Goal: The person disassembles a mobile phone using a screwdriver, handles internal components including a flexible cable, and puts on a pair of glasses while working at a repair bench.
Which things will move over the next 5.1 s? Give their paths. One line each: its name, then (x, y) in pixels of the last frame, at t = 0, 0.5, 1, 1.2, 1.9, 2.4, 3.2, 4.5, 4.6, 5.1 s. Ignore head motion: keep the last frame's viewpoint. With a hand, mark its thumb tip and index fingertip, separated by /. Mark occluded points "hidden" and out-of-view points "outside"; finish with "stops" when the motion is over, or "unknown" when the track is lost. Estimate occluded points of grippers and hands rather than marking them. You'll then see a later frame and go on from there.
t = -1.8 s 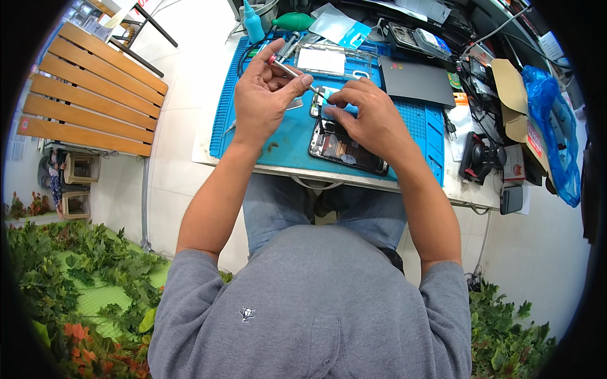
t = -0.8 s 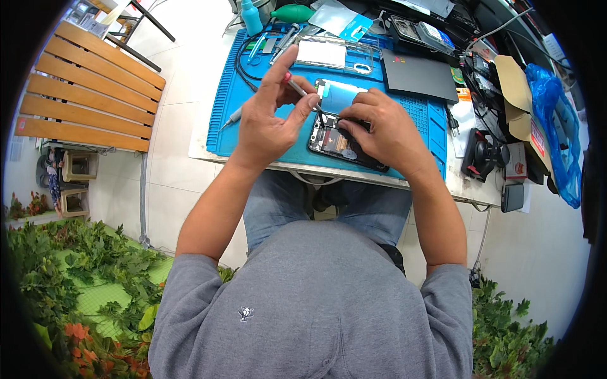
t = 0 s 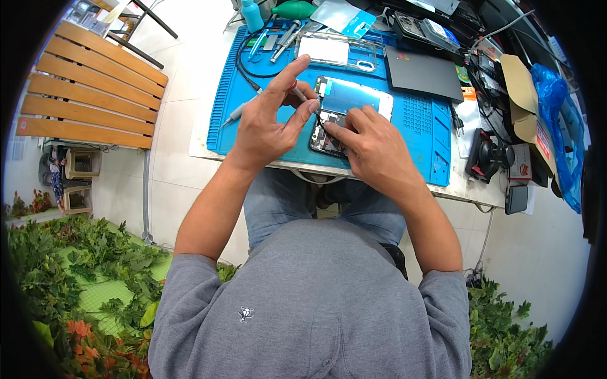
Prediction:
left hand: (318, 107)/(306, 56) (320, 109)/(320, 62) (320, 111)/(325, 65) (320, 109)/(324, 63) (321, 109)/(327, 63) (324, 109)/(334, 67) (320, 112)/(317, 57) (322, 112)/(316, 59) (322, 113)/(316, 59) (321, 113)/(320, 63)

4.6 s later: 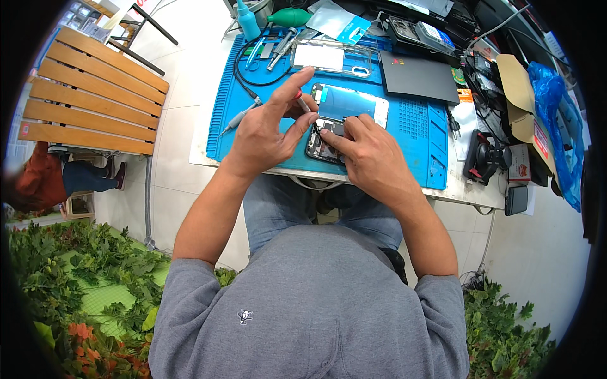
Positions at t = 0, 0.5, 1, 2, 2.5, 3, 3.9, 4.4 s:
silver precision screwdriver with red cap: (304, 106) (308, 108) (291, 115) (298, 110) (309, 115) (317, 115) (317, 112) (304, 113)
left hand: (318, 120)/(310, 67) (317, 121)/(314, 71) (307, 122)/(278, 77) (312, 119)/(296, 73) (318, 124)/(320, 81) (326, 124)/(340, 88) (321, 122)/(337, 85) (315, 122)/(312, 77)

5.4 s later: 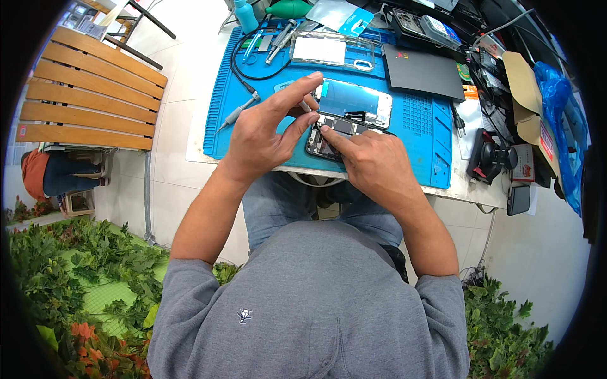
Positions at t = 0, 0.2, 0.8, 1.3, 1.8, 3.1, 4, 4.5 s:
silver precision screwdriver with red cap: (306, 108) (309, 109) (319, 108) (318, 106) (317, 106) (312, 106) (307, 109) (291, 100)
left hand: (315, 118)/(317, 73) (317, 120)/(326, 77) (325, 117)/(347, 84) (319, 115)/(343, 83) (317, 116)/(338, 81) (311, 119)/(329, 81) (315, 119)/(322, 76) (308, 112)/(285, 59)
right hand: (347, 151)/(327, 129) (348, 152)/(328, 129) (348, 151)/(326, 130) (348, 152)/(328, 130) (348, 153)/(327, 131) (343, 149)/(327, 131) (348, 148)/(339, 133) (348, 136)/(345, 123)

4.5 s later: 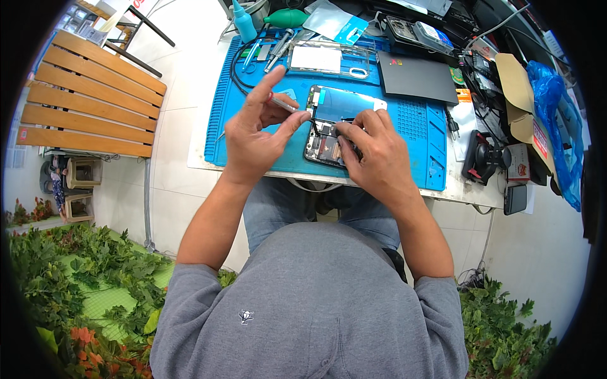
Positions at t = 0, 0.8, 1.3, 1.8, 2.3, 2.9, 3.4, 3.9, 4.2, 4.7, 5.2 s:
silver precision screwdriver with red cap: (289, 108) (272, 101) (272, 101) (271, 102) (270, 101) (270, 102) (270, 102) (269, 102) (268, 102) (263, 103) (257, 100)
left hand: (306, 119)/(284, 68) (290, 104)/(253, 65) unknown
right hand: (345, 142)/(342, 129) (329, 135)/(332, 127) (328, 132)/(330, 130) (328, 131)/(332, 126) (331, 132)/(335, 124) (337, 133)/(342, 133) (333, 141)/(339, 135) (336, 140)/(338, 136) (335, 140)/(335, 135) (325, 142)/(329, 139) (325, 145)/(329, 141)

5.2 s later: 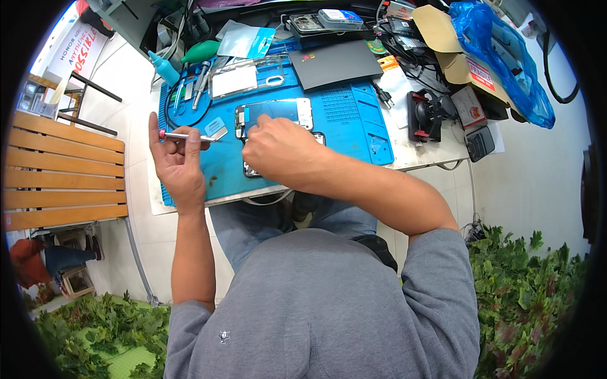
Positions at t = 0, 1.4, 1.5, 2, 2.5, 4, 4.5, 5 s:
metal-frame eyeglasses: hidden hidden hidden hidden hidden (487, 133) (497, 119) (461, 155)
left hand: (196, 133)/(158, 113) (183, 140)/(185, 112) (182, 140)/(185, 114) (287, 86)/(312, 63) (456, 85)/(480, 70) (471, 75)/(464, 40) (452, 60)/(445, 31) (451, 112)/(447, 81)
right hand: (263, 158)/(266, 153) (269, 154)/(267, 145) (283, 162)/(276, 152) (453, 94)/(451, 92) (442, 83)/(444, 78) (512, 108)/(511, 106) (532, 110)/(532, 100) (483, 93)/(469, 84)

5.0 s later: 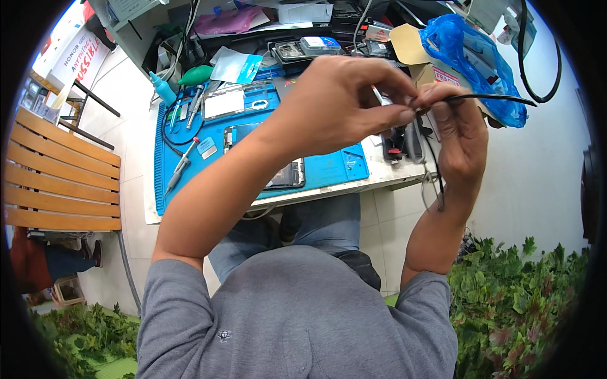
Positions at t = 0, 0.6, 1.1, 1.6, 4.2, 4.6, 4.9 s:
metal-frame eyeglasses: (423, 161) (321, 218) (288, 251) (293, 332) hidden hidden hidden
left hand: (411, 123)/(407, 96) (276, 223)/(270, 205) (219, 254)/(200, 238) (189, 353)/(149, 356) unknown
right hand: (440, 101)/(426, 95) (323, 229)/(317, 202) (361, 273)/(390, 251) (483, 362)/(512, 349) unknown

